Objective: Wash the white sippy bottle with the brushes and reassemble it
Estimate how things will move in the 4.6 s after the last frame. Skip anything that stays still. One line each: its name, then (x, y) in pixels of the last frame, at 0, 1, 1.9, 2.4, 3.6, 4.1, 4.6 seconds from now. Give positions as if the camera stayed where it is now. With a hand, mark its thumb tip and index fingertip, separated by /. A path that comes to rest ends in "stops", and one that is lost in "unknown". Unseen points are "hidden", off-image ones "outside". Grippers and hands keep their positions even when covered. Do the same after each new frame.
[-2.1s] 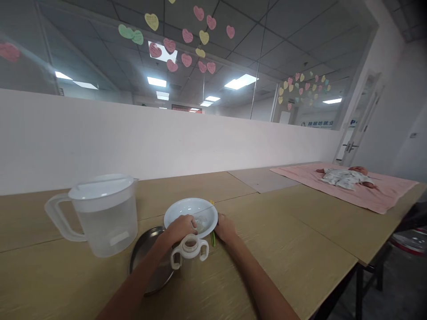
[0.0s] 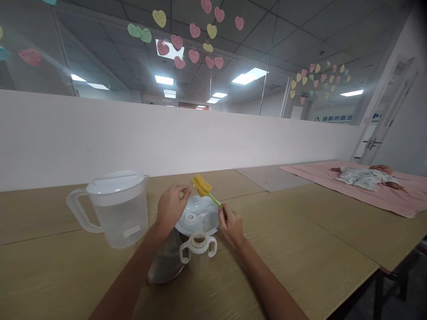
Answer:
yellow sponge brush with green handle: (211, 196) (212, 198) (210, 208) (212, 203) (212, 203) (209, 209) (205, 214)
weighted silicone straw: (187, 189) (181, 190) (170, 202) hidden (166, 248) stops
clear plastic bottle cap: hidden hidden hidden hidden (186, 193) (192, 202) (157, 225)
left hand: (190, 190)/(191, 190) (183, 183)/(187, 185) (179, 194)/(180, 195) unknown
right hand: (222, 210)/(218, 210) (221, 211)/(216, 210) (227, 213)/(229, 218) (228, 211)/(229, 215) (225, 212)/(224, 217) (226, 216)/(224, 219) (228, 212)/(230, 222)

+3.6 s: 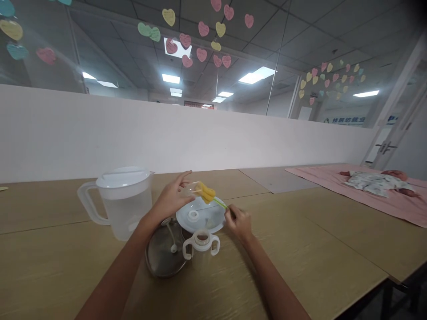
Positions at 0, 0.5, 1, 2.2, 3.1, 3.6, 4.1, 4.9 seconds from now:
yellow sponge brush with green handle: (216, 200) (215, 206) (212, 210) (217, 206) (214, 213) (216, 210) (219, 207) (217, 215)
clear plastic bottle cap: (191, 190) (197, 199) (162, 219) (162, 233) stops
clear silicone nipple: (209, 222) (209, 222) hidden hidden (177, 192) hidden hidden hidden
white screw collar ring: (193, 215) (193, 215) (193, 215) (193, 215) (193, 215) (193, 215) (195, 216) (183, 196)
left hand: (195, 196)/(193, 174) (203, 207)/(208, 198) (161, 225)/(171, 217) (211, 221)/(212, 219) (177, 195)/(177, 196) (162, 242)/(168, 241) (197, 220)/(195, 219) (186, 200)/(184, 202)
right hand: (228, 210)/(227, 215) (229, 214)/(227, 218) (231, 211)/(232, 220) (235, 208)/(234, 217) (232, 210)/(234, 221) (233, 209)/(235, 220) (236, 208)/(235, 218) (235, 211)/(236, 224)

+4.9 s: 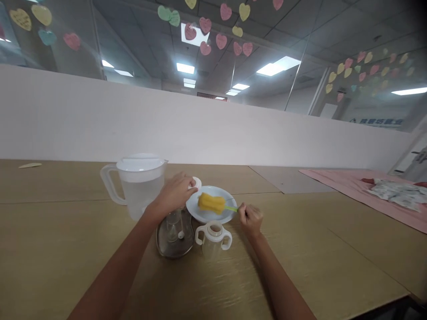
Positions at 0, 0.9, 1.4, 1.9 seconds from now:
yellow sponge brush with green handle: (225, 207) (230, 202) (228, 202) (231, 199)
white screw collar ring: (195, 185) (173, 233) stops
left hand: (197, 190)/(194, 191) (195, 221)/(196, 219) (173, 229)/(173, 228) (196, 245)/(207, 225)

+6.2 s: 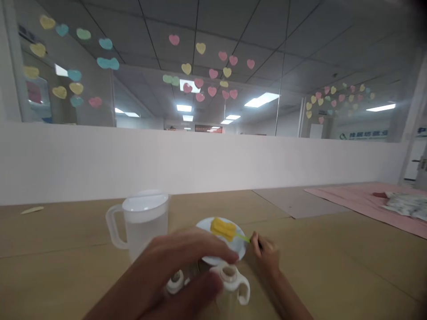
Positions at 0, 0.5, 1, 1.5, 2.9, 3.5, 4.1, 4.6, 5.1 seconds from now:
yellow sponge brush with green handle: (237, 235) (246, 228) (260, 220) (254, 224) (254, 239) (261, 277) stops
sippy bottle with white handles: (228, 286) (231, 286) (243, 280) (210, 218) (208, 253) outside outside stops
thin wire straw brush: hidden (222, 239) (222, 239) (222, 239) (222, 239) (222, 239) (222, 239) (221, 239) (214, 230)
left hand: (209, 272)/(215, 246) (228, 300)/(226, 277) (247, 292)/(233, 269) (217, 223)/(210, 204) (220, 254)/(205, 229) outside/(227, 291) (182, 286)/(181, 268) (192, 267)/(191, 274) (195, 266)/(190, 266)
right hand: (255, 237)/(254, 249) (261, 232)/(258, 246) (270, 228)/(265, 243) (261, 229)/(260, 246) (261, 244)/(259, 250) (253, 267)/(252, 272) (257, 259)/(256, 260) (238, 232)/(243, 237) (225, 215)/(227, 217)

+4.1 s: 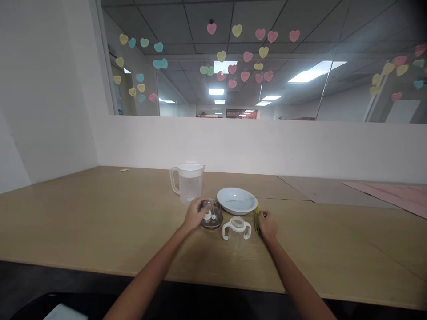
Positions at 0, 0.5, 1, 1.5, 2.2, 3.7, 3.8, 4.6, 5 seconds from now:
clear silicone nipple: hidden hidden hidden hidden (227, 183) (233, 199) (232, 199) hidden hidden
thin wire straw brush: (238, 200) (237, 199) (232, 190) (229, 192) (250, 173) (237, 188) (236, 189) hidden hidden
left hand: (210, 206)/(209, 201) (215, 206)/(215, 210) (217, 206)/(214, 207) (214, 202)/(213, 205) (225, 186)/(227, 186) (233, 201)/(235, 202) stops
right hand: (262, 212)/(261, 215) (251, 196)/(254, 200) (242, 181)/(243, 183) (229, 185)/(230, 194) (257, 158)/(252, 172) (230, 172)/(235, 187) (229, 175)/(233, 187) (221, 188)/(225, 192) (223, 188)/(225, 193)

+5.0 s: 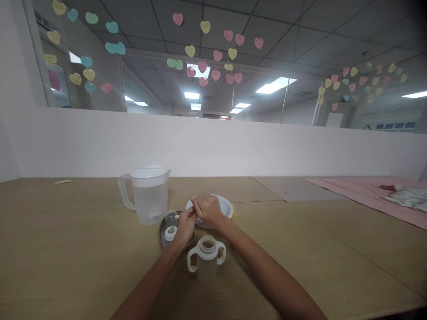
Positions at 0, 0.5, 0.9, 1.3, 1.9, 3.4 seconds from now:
thin wire straw brush: hidden hidden hidden hidden (219, 195) (210, 210)
right hand: (191, 202)/(195, 208) (190, 201)/(186, 197) (185, 203)/(196, 206) (187, 199)/(202, 209) (228, 171)/(226, 187) (217, 206)/(214, 205)

